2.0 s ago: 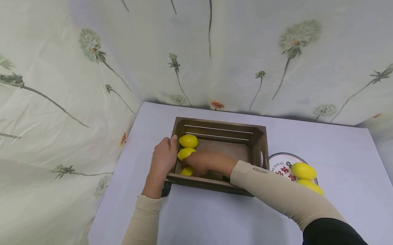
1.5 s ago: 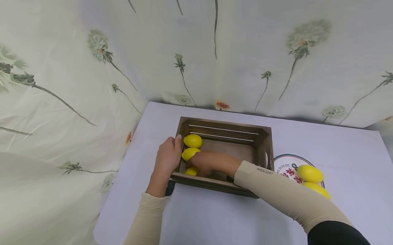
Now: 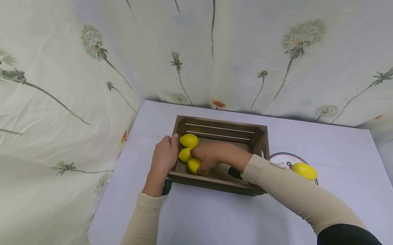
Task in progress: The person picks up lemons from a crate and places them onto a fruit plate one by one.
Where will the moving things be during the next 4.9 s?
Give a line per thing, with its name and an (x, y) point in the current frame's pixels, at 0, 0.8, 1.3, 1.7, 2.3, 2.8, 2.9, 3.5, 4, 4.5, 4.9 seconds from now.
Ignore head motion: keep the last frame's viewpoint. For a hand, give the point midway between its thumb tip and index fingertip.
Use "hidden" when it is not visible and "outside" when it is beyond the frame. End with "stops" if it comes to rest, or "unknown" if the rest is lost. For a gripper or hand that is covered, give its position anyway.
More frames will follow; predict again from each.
yellow lemon: (196, 166) (200, 166) (204, 166) (210, 164) (220, 162) (238, 160) (241, 159) (263, 159) (286, 152) (293, 150) (290, 153)
right hand: (204, 166) (205, 165) (212, 166) (216, 165) (227, 164) (243, 164) (247, 164) (267, 164) (285, 152) (291, 149) (289, 150)

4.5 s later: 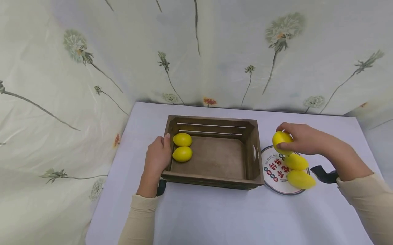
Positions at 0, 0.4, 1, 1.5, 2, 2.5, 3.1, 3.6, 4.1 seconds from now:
yellow lemon: (282, 142) (280, 145) (276, 147) (277, 150) (279, 151) (279, 151) stops

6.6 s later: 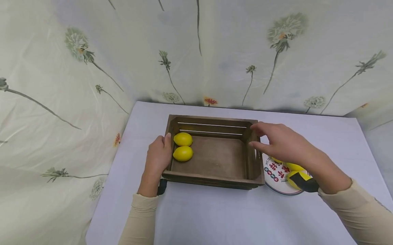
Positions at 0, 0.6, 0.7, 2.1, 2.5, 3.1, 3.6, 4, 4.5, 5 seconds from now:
yellow lemon: (183, 153) (183, 153) (183, 153) (183, 153) (183, 153) (183, 153) (182, 153) (184, 160) stops
right hand: (256, 138) (242, 139) (239, 139) (201, 148) (195, 149) (191, 153) (192, 153) (194, 157) (196, 162) (195, 160)

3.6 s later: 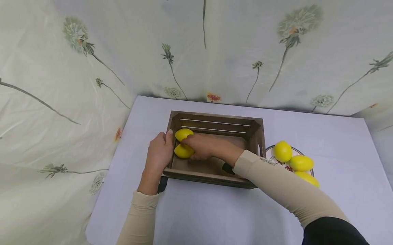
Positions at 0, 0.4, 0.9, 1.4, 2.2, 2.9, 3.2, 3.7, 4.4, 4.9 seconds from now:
yellow lemon: (184, 150) (186, 158) (185, 160) (186, 158) (186, 156) (186, 158) (187, 157) (189, 156) (189, 159) (189, 161)
right hand: (194, 151) (196, 155) (198, 160) (197, 158) (195, 155) (192, 156) (193, 155) (195, 154) (195, 156) (196, 161)

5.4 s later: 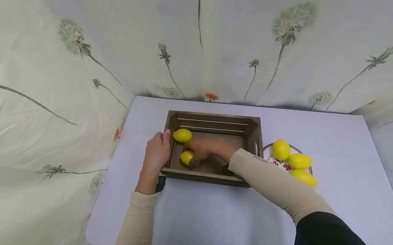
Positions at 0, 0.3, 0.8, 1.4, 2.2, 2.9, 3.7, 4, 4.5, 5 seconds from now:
yellow lemon: (188, 158) (187, 156) (191, 153) (202, 154) (224, 150) (262, 154) (278, 155) (276, 158) (274, 161) (272, 161)
right hand: (196, 158) (195, 155) (199, 153) (208, 153) (230, 149) (262, 153) (277, 155) (274, 158) (272, 162) (270, 162)

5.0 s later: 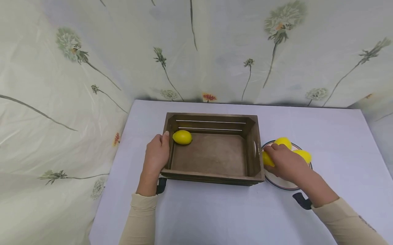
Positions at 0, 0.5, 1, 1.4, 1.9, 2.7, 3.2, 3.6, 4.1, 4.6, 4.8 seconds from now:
right hand: (269, 160) (270, 159) (270, 156) (272, 154) (279, 148) (263, 142) (237, 142) (211, 141) (189, 140) (186, 137) (187, 138)

